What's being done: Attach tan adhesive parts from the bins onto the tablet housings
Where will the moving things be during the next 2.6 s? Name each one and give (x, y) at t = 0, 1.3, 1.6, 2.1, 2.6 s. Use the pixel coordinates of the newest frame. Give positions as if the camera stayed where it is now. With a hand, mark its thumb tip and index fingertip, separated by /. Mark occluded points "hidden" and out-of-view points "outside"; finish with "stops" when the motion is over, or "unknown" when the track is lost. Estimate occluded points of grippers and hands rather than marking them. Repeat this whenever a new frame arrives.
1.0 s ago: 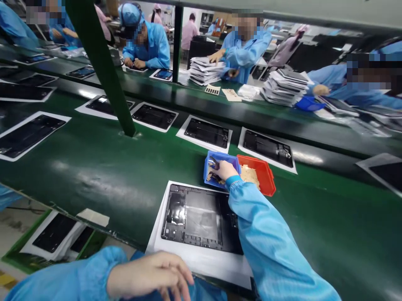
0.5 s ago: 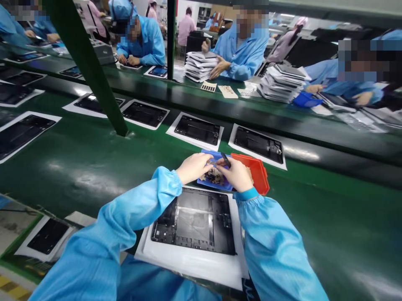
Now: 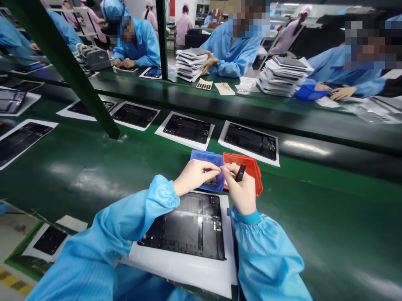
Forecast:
black tweezers: (241, 173) (262, 179) (265, 185) (343, 261) (307, 291)
small black adhesive part with tan backing: (221, 170) (239, 172) (243, 175) (283, 239) (201, 220)
left hand: (219, 171)/(220, 172) (235, 175)/(235, 177) (238, 175)/(237, 178) (244, 170)/(242, 173) (198, 214)/(195, 224)
right hand: (223, 168)/(219, 170) (243, 176)/(240, 177) (251, 181)/(247, 183) (293, 234)/(312, 213) (313, 275)/(257, 233)

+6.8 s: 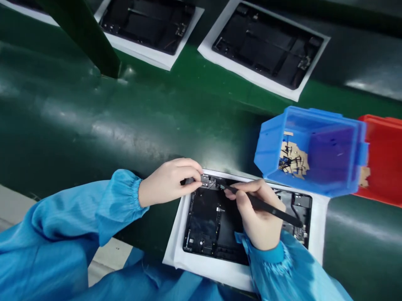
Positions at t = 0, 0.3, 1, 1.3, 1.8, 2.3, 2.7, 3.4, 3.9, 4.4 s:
black tweezers: (264, 206) (263, 207) (262, 205) (262, 205) (260, 205) (259, 204) (269, 204) (268, 204) (213, 207) (204, 204)
small black adhesive part with tan backing: (212, 181) (213, 182) (214, 181) (214, 181) (218, 182) stops
left hand: (200, 180)/(198, 184) (199, 180)/(197, 184) (199, 180)/(198, 184) (200, 180)/(198, 184) (203, 191)/(210, 180) (206, 197)/(211, 178) (207, 197)/(211, 178) (208, 197)/(216, 180) (195, 190)/(206, 181) (190, 188)/(206, 180)
right hand: (236, 188)/(234, 191) (232, 189)/(232, 190) (231, 189)/(231, 188) (231, 189)/(231, 190) (230, 188)/(230, 190) (231, 188)/(231, 189) (239, 186)/(239, 189) (238, 187)/(239, 191) (208, 202)/(222, 204) (204, 196)/(214, 201)

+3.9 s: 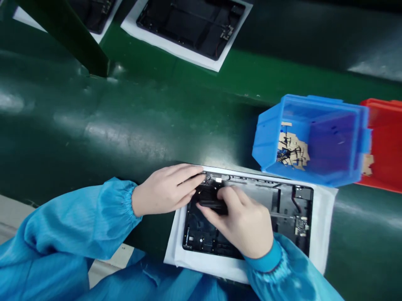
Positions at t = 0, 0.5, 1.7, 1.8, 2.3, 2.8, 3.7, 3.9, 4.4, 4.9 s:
black tweezers: (212, 204) (203, 202) (300, 232) (270, 208) (247, 202) outside (377, 243) hidden (287, 127) (310, 129)
black tablet housing on white sheet: (248, 217) (248, 229) (250, 227) (251, 225) (249, 224) (280, 262) outside hidden outside outside
left hand: (193, 187)/(203, 177) (188, 185)/(204, 177) (198, 195)/(209, 181) (197, 193)/(206, 182) (193, 189)/(192, 187) (206, 188)/(214, 177) (264, 192)/(255, 184) (306, 288)/(290, 253) outside outside
right hand: (207, 199)/(221, 200) (203, 192)/(213, 197) (263, 206)/(233, 188) (242, 185)/(228, 184) (217, 186)/(213, 179) outside (360, 230)/(356, 225) outside (292, 136)/(288, 133) (304, 131)/(296, 132)

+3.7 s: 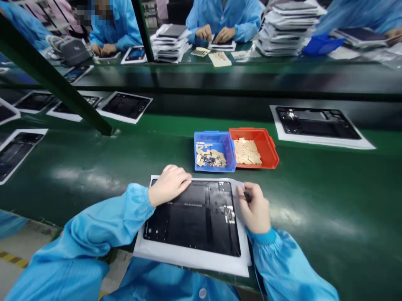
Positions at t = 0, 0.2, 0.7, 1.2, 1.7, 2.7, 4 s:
black tweezers: (247, 196) (305, 202) (206, 148) (213, 147) (229, 137) (254, 146) (276, 139)
black tablet housing on white sheet: (192, 215) (188, 222) (188, 106) (188, 112) (143, 111) stops
small black adhesive part with tan backing: hidden hidden hidden hidden (217, 143) (235, 145) (253, 140)
left hand: (191, 181)/(191, 180) (161, 180)/(170, 182) (187, 83)/(185, 80) (189, 102)/(195, 94) (218, 143)/(219, 142) (235, 147)/(231, 147) (251, 140)/(250, 140)
right hand: (238, 191)/(239, 190) (280, 184)/(272, 178) (208, 152)/(209, 151) (209, 148)/(210, 149) (218, 143)/(224, 140) (244, 144)/(233, 145) (266, 143)/(254, 139)

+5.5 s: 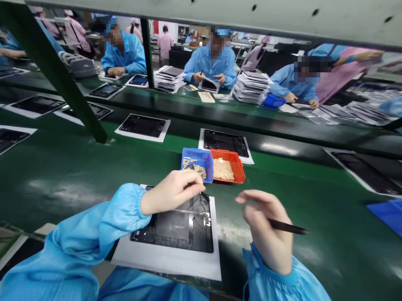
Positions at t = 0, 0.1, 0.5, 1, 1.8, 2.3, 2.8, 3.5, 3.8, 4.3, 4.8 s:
black tweezers: (283, 226) (285, 231) (231, 228) (213, 200) (179, 179) (178, 183) (176, 181) (169, 186) stops
black tablet housing on white sheet: (175, 222) (175, 222) (175, 222) (175, 222) (166, 220) (165, 220) (168, 221) (169, 220) stops
small black adhesive part with tan backing: (202, 191) (194, 185) (185, 188) (179, 189) (163, 182) (162, 182) (162, 182) (152, 189) stops
left hand: (204, 187)/(198, 195) (195, 181)/(190, 190) (177, 183)/(174, 188) (169, 186)/(168, 190) (150, 185)/(154, 188) (148, 183)/(148, 188) (150, 187)/(148, 189) (142, 188)/(142, 192) (142, 187)/(141, 192) (142, 187)/(142, 191) (142, 191)/(150, 188)
right hand: (245, 207)/(241, 191) (268, 215)/(241, 200) (205, 209)/(209, 198) (198, 195)/(192, 189) (170, 177)/(168, 176) (172, 179)/(170, 179) (171, 178)/(169, 177) (157, 184)/(158, 188) stops

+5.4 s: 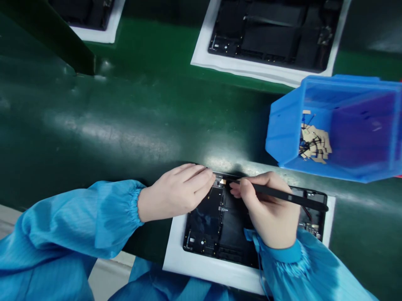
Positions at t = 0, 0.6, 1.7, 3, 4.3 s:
black tweezers: (280, 194) (294, 234) (233, 211) (279, 261) outside
left hand: (204, 186)/(214, 177) (201, 187)/(222, 173) (203, 201)/(213, 177) (201, 194)/(214, 179) unknown
right hand: (239, 179)/(241, 186) (238, 204)/(238, 204) (223, 193)/(221, 184) (266, 227)/(256, 213) outside

